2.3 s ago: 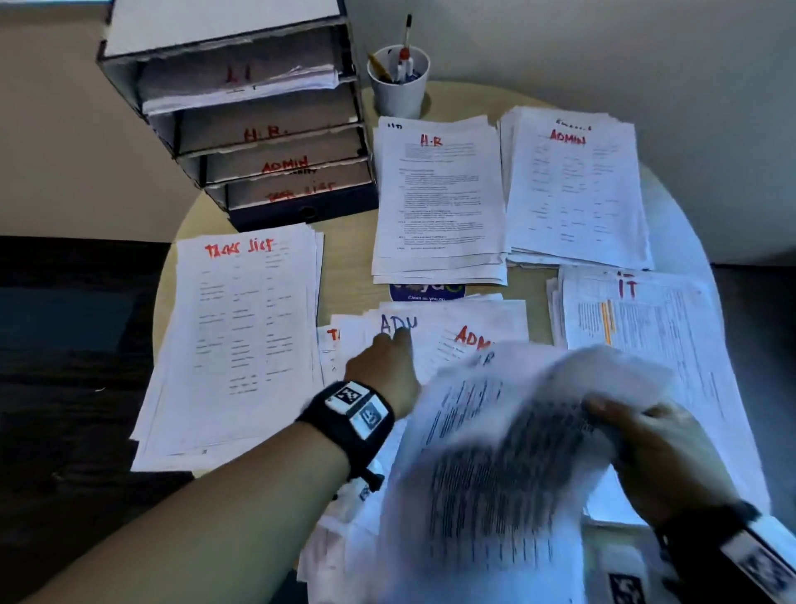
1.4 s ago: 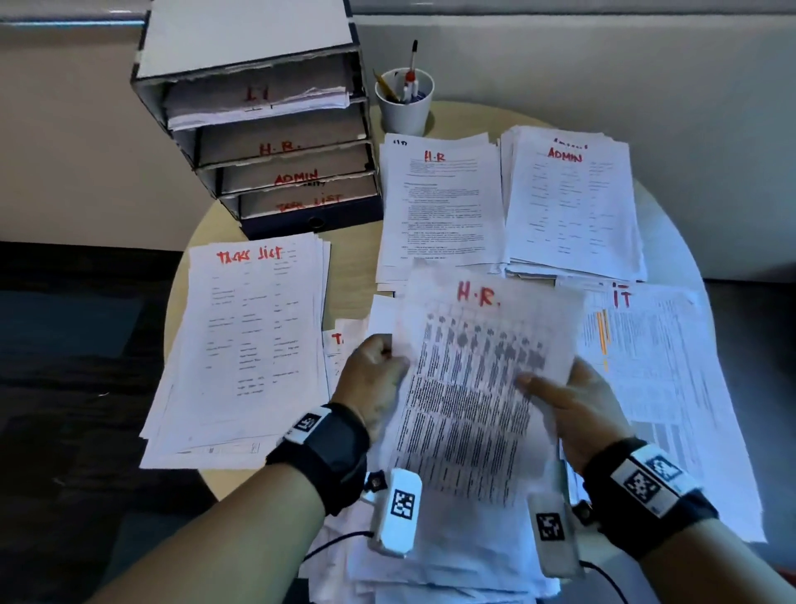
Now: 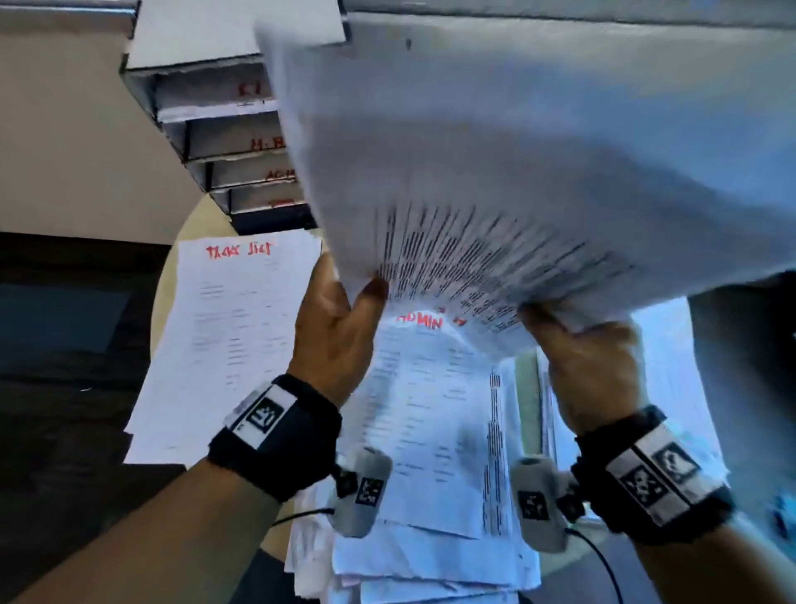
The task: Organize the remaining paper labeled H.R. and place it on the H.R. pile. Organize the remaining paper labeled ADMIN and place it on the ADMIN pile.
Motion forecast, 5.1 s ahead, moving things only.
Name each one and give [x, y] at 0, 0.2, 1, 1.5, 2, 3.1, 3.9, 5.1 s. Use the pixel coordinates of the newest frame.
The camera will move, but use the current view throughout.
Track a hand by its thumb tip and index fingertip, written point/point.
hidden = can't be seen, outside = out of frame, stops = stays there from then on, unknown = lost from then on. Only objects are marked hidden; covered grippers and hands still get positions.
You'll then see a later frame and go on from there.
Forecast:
table-printed sheets with red H.R. label: [491, 218] [460, 282] [509, 315] [529, 337] [453, 208] [432, 207] stops
list sheets with red ADMIN label: [429, 417] [429, 417] [429, 417] [429, 417] [429, 417] [411, 411] [466, 492] [460, 511]
left hand: [376, 274]/[366, 236] [383, 316]/[380, 275] [476, 271]/[476, 273] [349, 267]/[346, 244] [400, 440]/[400, 370] [380, 312]/[383, 278] [369, 347]/[370, 323] [401, 364]/[417, 329]
right hand: [526, 308]/[535, 297] [504, 323]/[508, 317] [618, 300]/[600, 278] [635, 324]/[627, 326] [496, 249]/[503, 250] [451, 531]/[440, 485] [510, 440]/[514, 440] [511, 446]/[508, 436]

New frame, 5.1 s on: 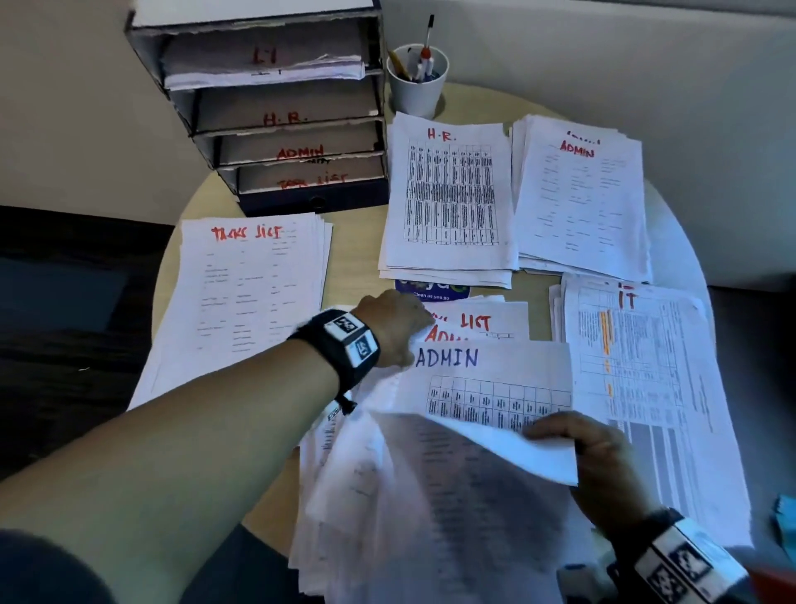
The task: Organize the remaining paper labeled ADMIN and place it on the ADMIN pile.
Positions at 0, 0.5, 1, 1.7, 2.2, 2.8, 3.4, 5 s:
list sheets with red ADMIN label: [479, 517] [479, 524] [492, 467] [459, 404] [446, 376] [469, 257] [477, 303] [590, 202]
left hand: [414, 358]/[431, 322] [410, 357]/[419, 319] [405, 311]/[410, 312] [407, 364]/[411, 348] [425, 324]/[441, 328] [380, 292]/[376, 266] [382, 321]/[385, 310] unknown
right hand: [529, 448]/[529, 440] [544, 470]/[542, 466] [546, 441]/[572, 382] [513, 368]/[519, 351] [472, 344]/[456, 275] [547, 304]/[545, 274] [542, 330]/[558, 323] unknown

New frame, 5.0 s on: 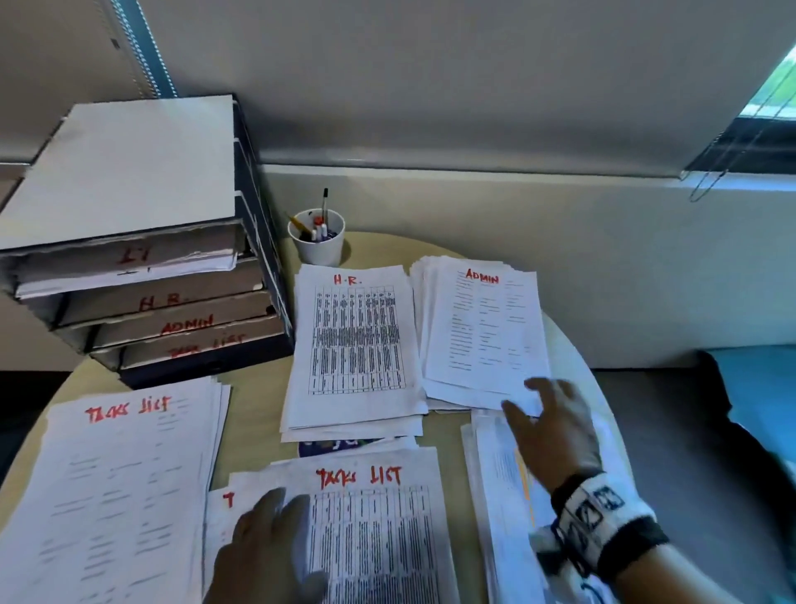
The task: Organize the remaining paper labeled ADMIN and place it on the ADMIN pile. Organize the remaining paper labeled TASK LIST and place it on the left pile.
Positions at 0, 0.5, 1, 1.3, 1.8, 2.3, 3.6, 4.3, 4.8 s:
sheets labeled TASK LIST: [371, 554] [371, 554] [371, 574] [371, 593] [379, 601] hidden hidden [193, 571] [97, 578]

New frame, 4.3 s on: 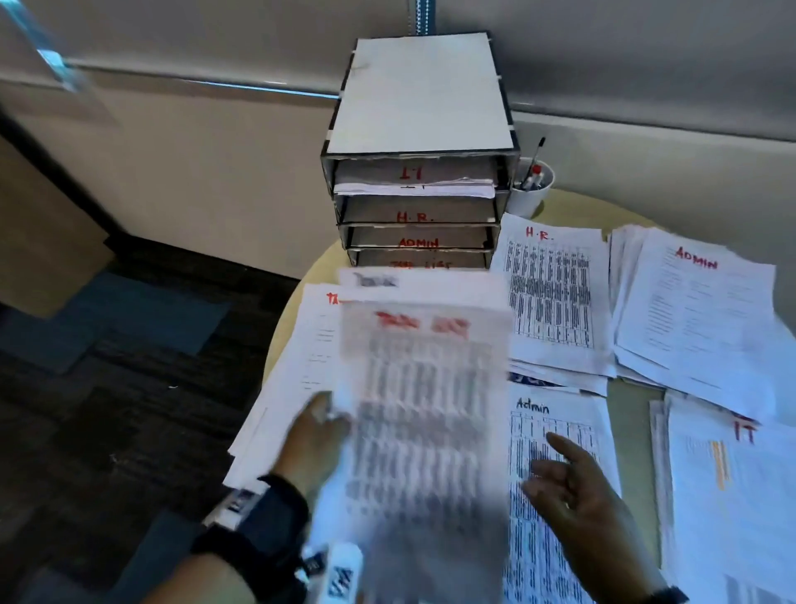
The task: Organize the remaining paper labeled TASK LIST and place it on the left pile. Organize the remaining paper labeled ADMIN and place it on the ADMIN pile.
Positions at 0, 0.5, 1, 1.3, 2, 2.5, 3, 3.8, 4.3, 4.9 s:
sheets labeled TASK LIST: [420, 430] [348, 410] [345, 399] stops
table-printed sheets with black Admin label: [547, 492] [547, 492] [547, 492] [547, 513] [582, 601] outside outside hidden hidden hidden
left hand: [346, 417]/[338, 408] [305, 391]/[290, 358] [494, 413]/[479, 378] [494, 434]/[474, 399] [475, 437]/[456, 427] [486, 434]/[473, 389] [485, 409]/[486, 402] unknown
right hand: [523, 493]/[538, 442] [506, 587]/[499, 504] [527, 597]/[507, 524] [531, 603]/[510, 531] [639, 592]/[642, 593] outside outside/[623, 599] unknown

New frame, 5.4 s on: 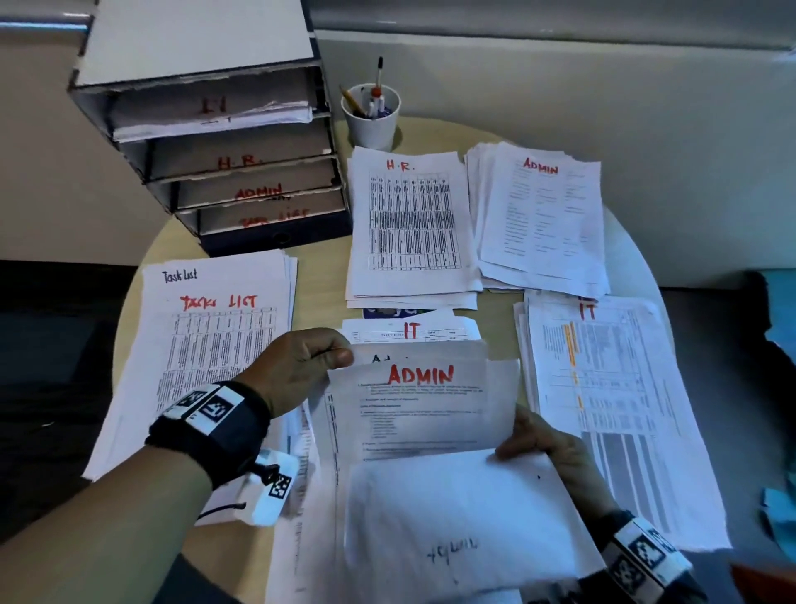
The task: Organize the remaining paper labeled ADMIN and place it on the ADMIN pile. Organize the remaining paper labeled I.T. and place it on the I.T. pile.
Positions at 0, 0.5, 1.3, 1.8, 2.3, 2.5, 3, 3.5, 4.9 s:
table-printed sheets with black Admin label: [442, 479] [429, 427] [422, 395] [423, 357] [550, 208] [547, 201] [537, 220] stops
spreadsheet sheets with red IT label: [417, 330] [417, 330] [417, 330] [417, 330] [417, 330] [417, 330] [417, 330] [414, 446] [443, 514]
left hand: [349, 352]/[351, 362] [339, 381]/[346, 387] [357, 400]/[352, 391] [363, 365]/[369, 352] [397, 428]/[380, 366] [394, 427]/[380, 366] [378, 389]/[362, 332] [367, 349]/[374, 349] [340, 364]/[348, 349]
right hand: [502, 454]/[489, 439] [483, 417]/[486, 386] [470, 423]/[468, 402] [479, 425]/[482, 406] [595, 280]/[591, 279] [583, 252]/[597, 256] [444, 484]/[438, 464] [440, 526]/[435, 503] [491, 444]/[491, 423]

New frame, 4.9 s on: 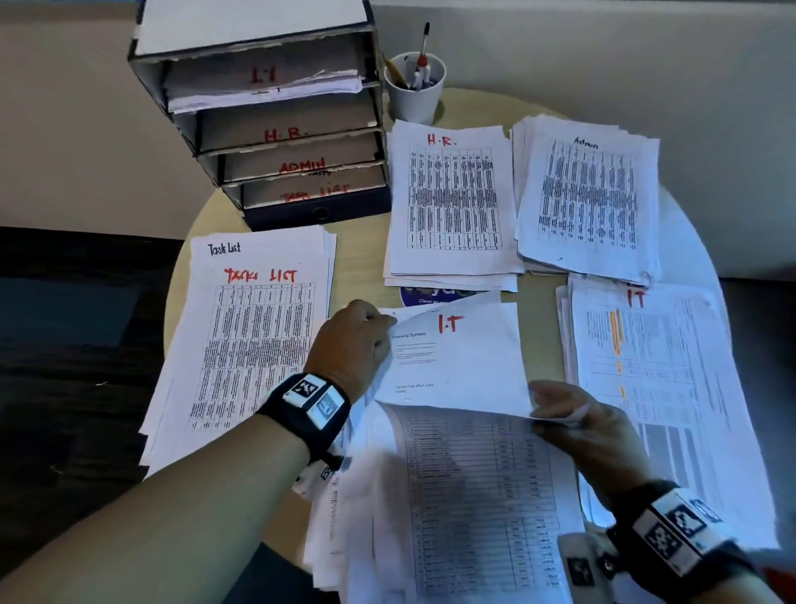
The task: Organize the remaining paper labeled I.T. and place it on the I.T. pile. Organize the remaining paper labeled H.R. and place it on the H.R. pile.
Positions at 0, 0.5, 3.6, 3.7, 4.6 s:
spreadsheet sheets with red IT label: [479, 492] [472, 450] [661, 404] stops
half-blank spreadsheet sheet with red H.R. label: hidden hidden [452, 439] [453, 443] [473, 502]
left hand: [380, 341]/[387, 327] [385, 330]/[367, 341] unknown
right hand: [531, 428]/[532, 407] [522, 374]/[526, 350] unknown

